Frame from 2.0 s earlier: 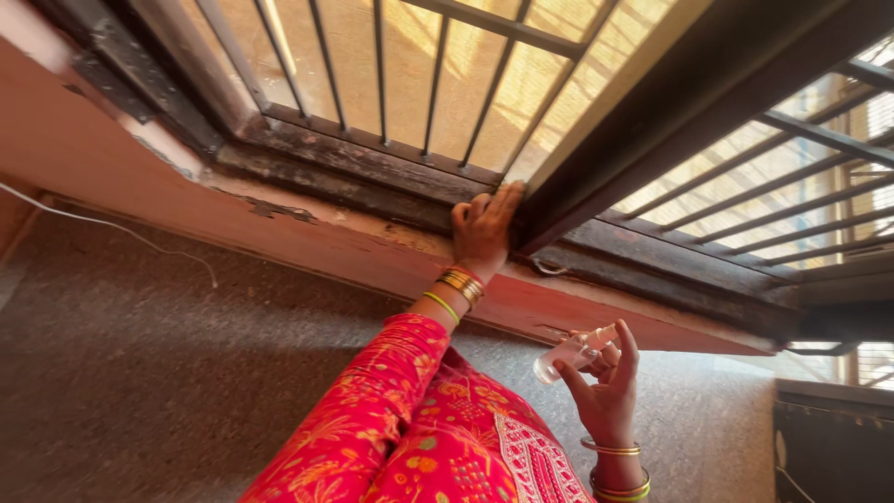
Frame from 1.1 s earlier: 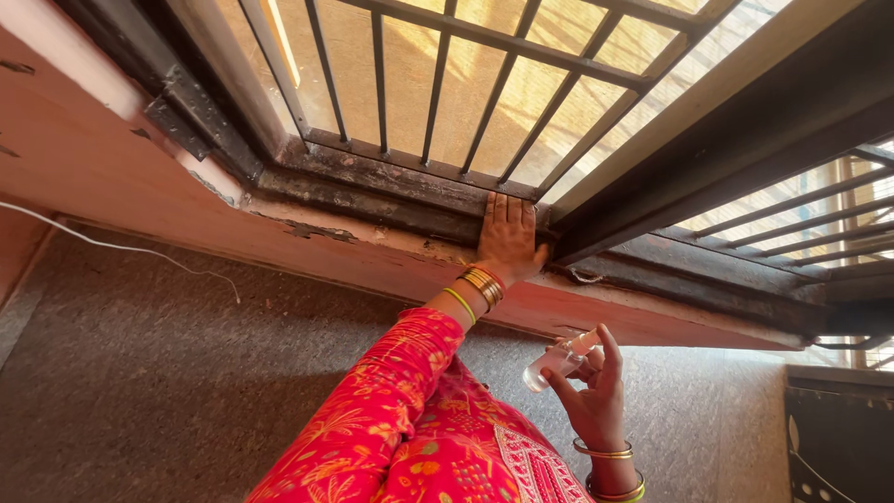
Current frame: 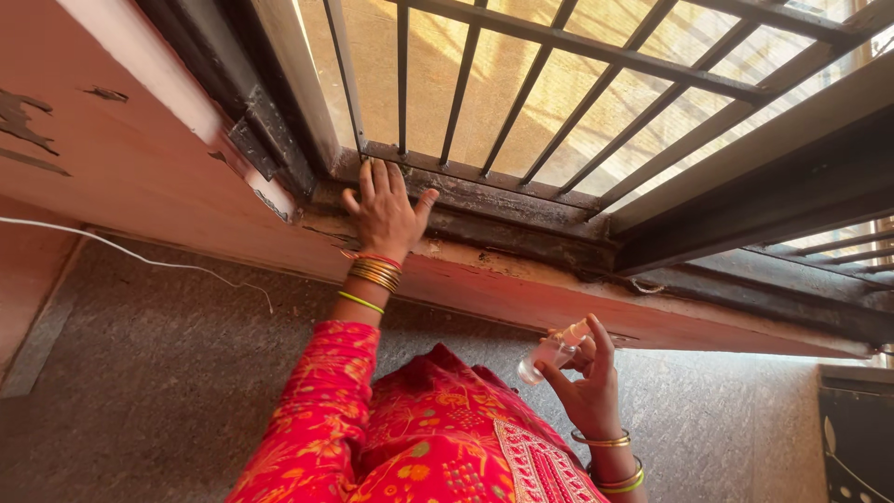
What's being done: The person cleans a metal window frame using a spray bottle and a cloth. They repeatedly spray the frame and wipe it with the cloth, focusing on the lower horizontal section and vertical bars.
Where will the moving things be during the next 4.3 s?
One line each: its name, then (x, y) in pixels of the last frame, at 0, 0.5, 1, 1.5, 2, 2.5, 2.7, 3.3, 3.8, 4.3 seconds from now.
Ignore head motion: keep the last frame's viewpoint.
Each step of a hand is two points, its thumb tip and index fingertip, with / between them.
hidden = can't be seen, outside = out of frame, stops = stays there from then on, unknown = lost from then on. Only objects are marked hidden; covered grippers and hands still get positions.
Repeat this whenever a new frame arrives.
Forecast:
small clear spray bottle: (552, 354) (549, 358) (534, 349) (503, 348) (500, 354) (528, 292) (512, 272) (447, 310) (427, 314) (428, 319)
green patterned cloth: hidden hidden hidden (387, 177) (359, 104) (356, 59) outside (383, 125) (265, 83) (343, 117)
left hand: (434, 189)/(390, 160) (549, 249)/(519, 196) (560, 253)/(547, 201) (393, 196)/(375, 164) (361, 127)/(353, 106) (351, 78)/(357, 46) (383, 35)/outside (382, 148)/(369, 117) (268, 104)/(248, 79) (354, 136)/(345, 108)
right hand: (541, 367)/(589, 317) (540, 370)/(593, 324) (525, 362)/(574, 313) (494, 363)/(536, 309) (493, 369)/(535, 315) (514, 311)/(576, 262) (498, 290)/(564, 238) (439, 332)/(473, 274) (422, 335)/(449, 274) (422, 339)/(447, 274)

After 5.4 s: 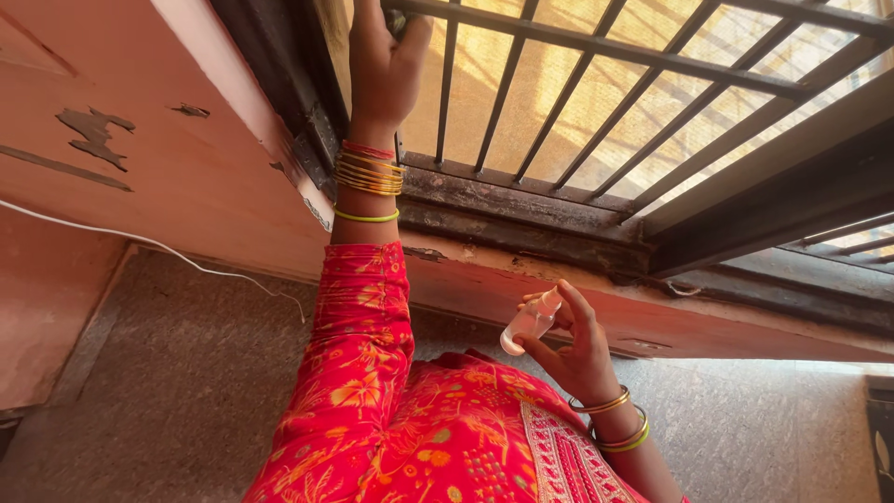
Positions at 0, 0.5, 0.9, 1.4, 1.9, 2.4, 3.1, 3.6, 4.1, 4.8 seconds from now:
small clear spray bottle: (531, 321) (535, 326) (534, 326) (535, 325) (527, 317) (525, 323) (534, 330) (530, 333) (575, 332) (698, 331)
green patterned cloth: (395, 22) (408, 124) (414, 121) (411, 131) (386, 159) (434, 159) (443, 128) (448, 152) (475, 33) (476, 145)
left hand: (420, 18)/outside (420, 125)/(409, 110) (416, 139)/(411, 112) (403, 148)/(395, 124) (405, 173)/(403, 175) (434, 158)/(431, 146) (436, 135)/(432, 116) (443, 155)/(432, 128) (474, 36)/(455, 4) (475, 150)/(467, 132)
right hand: (520, 342)/(559, 282) (525, 346)/(563, 285) (523, 347)/(562, 287) (525, 347)/(564, 286) (517, 338)/(552, 277) (518, 344)/(548, 283) (523, 349)/(561, 291) (521, 354)/(557, 293) (563, 352)/(606, 291) (681, 347)/(751, 299)

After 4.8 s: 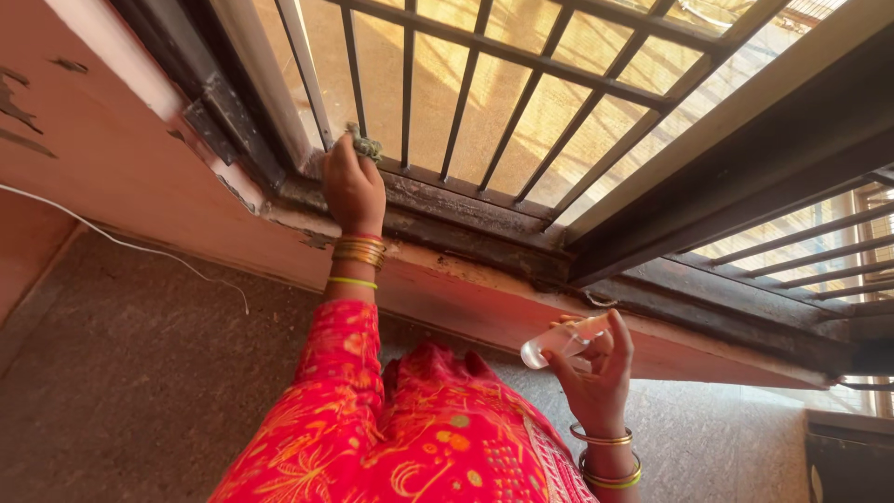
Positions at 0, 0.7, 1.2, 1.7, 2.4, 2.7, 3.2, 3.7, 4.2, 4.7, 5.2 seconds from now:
small clear spray bottle: (562, 342) (578, 341) (547, 326) (508, 328) (544, 336) (564, 338) (577, 338) (575, 333) (579, 336) (553, 330) (545, 342)
green patterned cloth: (363, 145) (418, 156) (428, 58) (387, 178) (447, 177) (466, 154) (477, 83) (432, 183) (483, 186) (515, 159) (524, 132)
left hand: (362, 151)/(352, 132) (413, 159)/(401, 136) (416, 59)/(409, 33) (385, 176)/(380, 168) (447, 182)/(436, 158) (467, 147)/(445, 116) (482, 87)/(454, 68) (430, 192)/(419, 178) (482, 188)/(475, 164) (509, 146)/(504, 118) (525, 112)/(516, 103)
right hand: (549, 357)/(608, 313) (567, 355)/(632, 311) (536, 340)/(598, 294) (497, 342)/(551, 294) (533, 349)/(592, 305) (553, 348)/(616, 308) (565, 347)/(632, 310) (564, 343)/(626, 304) (566, 349)/(629, 310) (540, 345)/(592, 298) (532, 355)/(585, 308)

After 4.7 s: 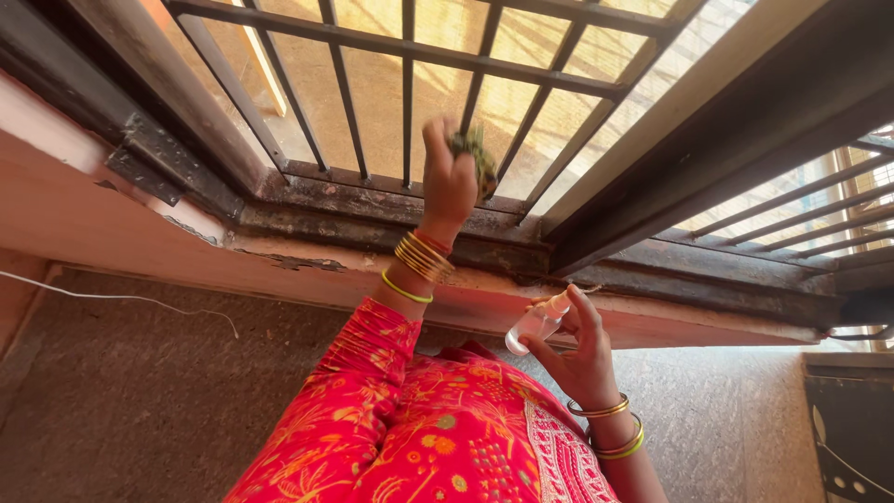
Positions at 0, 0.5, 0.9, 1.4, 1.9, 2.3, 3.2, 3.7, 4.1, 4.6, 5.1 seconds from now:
small clear spray bottle: (536, 324) (531, 336) (521, 335) (522, 342) (543, 348) (552, 346) (562, 347) stops
green patterned cloth: (474, 158) (476, 132) (467, 204) (480, 200) (502, 209) (538, 126) (534, 216) (526, 237) (527, 226) (524, 228) (526, 211)
left hand: (465, 146)/(456, 118) (472, 112)/(463, 104) (456, 185)/(439, 174) (482, 195)/(464, 168) (491, 199)/(471, 165) (540, 118)/(501, 83) (522, 198)/(515, 187) (507, 217)/(512, 189) (522, 227)/(512, 183) (503, 223)/(513, 179) (523, 211)/(515, 181)
right hand: (527, 340)/(570, 287) (521, 350)/(565, 297) (511, 351)/(552, 297) (511, 356)/(557, 305) (531, 361)/(575, 309) (540, 360)/(583, 307) (550, 359)/(596, 308) stops

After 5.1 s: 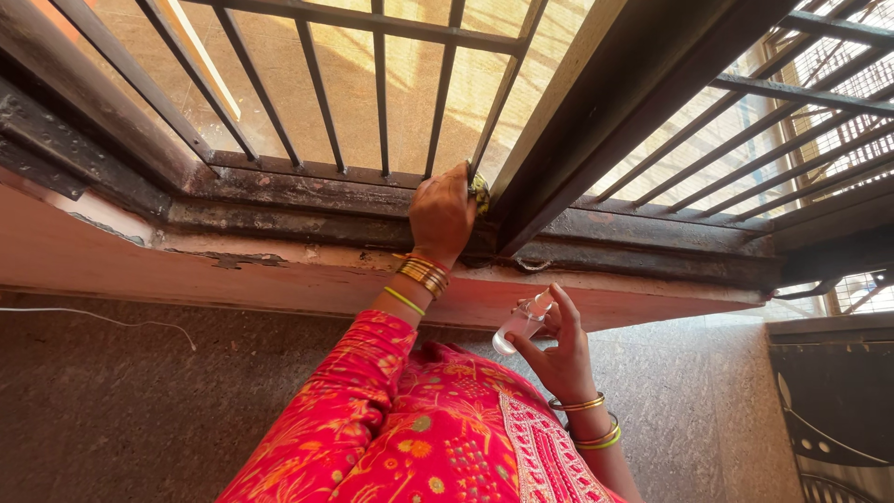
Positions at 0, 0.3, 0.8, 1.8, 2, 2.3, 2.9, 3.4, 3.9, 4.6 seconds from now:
small clear spray bottle: (521, 324) (531, 321) (530, 318) (504, 325) (494, 323) (477, 324) (425, 329) (475, 338) (493, 329) (370, 307)
green patterned cloth: (478, 193) (480, 183) (528, 85) (417, 191) (428, 191) (409, 191) (240, 202) (401, 213) (455, 195) (221, 207)
left hand: (475, 193)/(463, 163) (480, 183)/(464, 160) (533, 76)/(517, 57) (415, 191)/(411, 173) (426, 182)/(423, 165) (406, 202)/(410, 182) (237, 199)/(233, 180) (397, 220)/(395, 205) (450, 227)/(457, 212) (219, 207)/(208, 205)
right hand: (511, 337)/(553, 285) (520, 335)/(564, 285) (519, 331)/(564, 281) (496, 340)/(530, 286) (486, 339)/(523, 285) (471, 335)/(508, 283) (420, 342)/(453, 285) (467, 350)/(506, 297) (484, 342)/(529, 291) (368, 323)/(393, 261)

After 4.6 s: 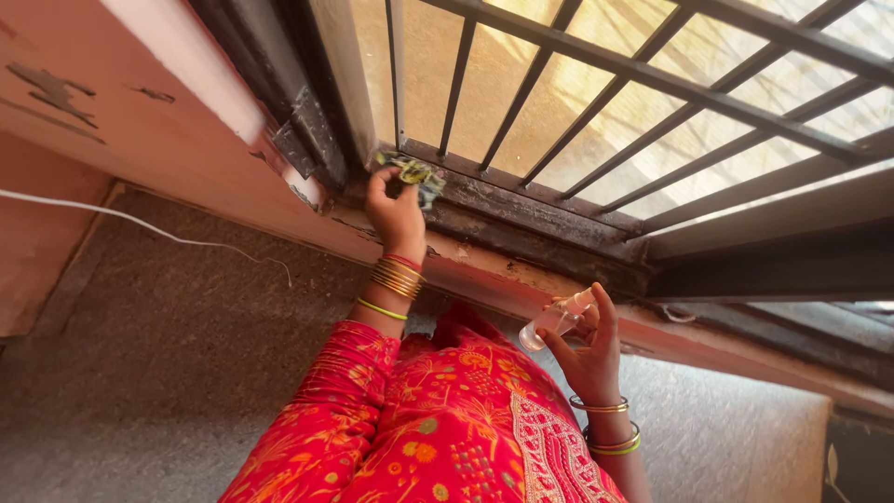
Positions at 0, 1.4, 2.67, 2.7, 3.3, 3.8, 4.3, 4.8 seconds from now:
small clear spray bottle: (555, 321) (680, 395) (627, 397) (632, 399) (646, 392) (597, 375) (557, 363) (566, 369)
green patterned cloth: (413, 176) (619, 260) (545, 232) (559, 237) (641, 243) (476, 211) (369, 150) (385, 165)
left hand: (411, 176)/(402, 170) (616, 257)/(623, 244) (559, 246)/(526, 204) (573, 252)/(540, 209) (641, 292)/(632, 238) (475, 221)/(472, 197) (373, 172)/(363, 151) (392, 192)/(385, 172)
right hand: (544, 334)/(596, 286) (666, 399)/(734, 366) (617, 403)/(682, 375) (621, 405)/(686, 378) (633, 399)/(693, 362) (589, 384)/(642, 343) (550, 372)/(597, 326) (554, 380)/(604, 336)

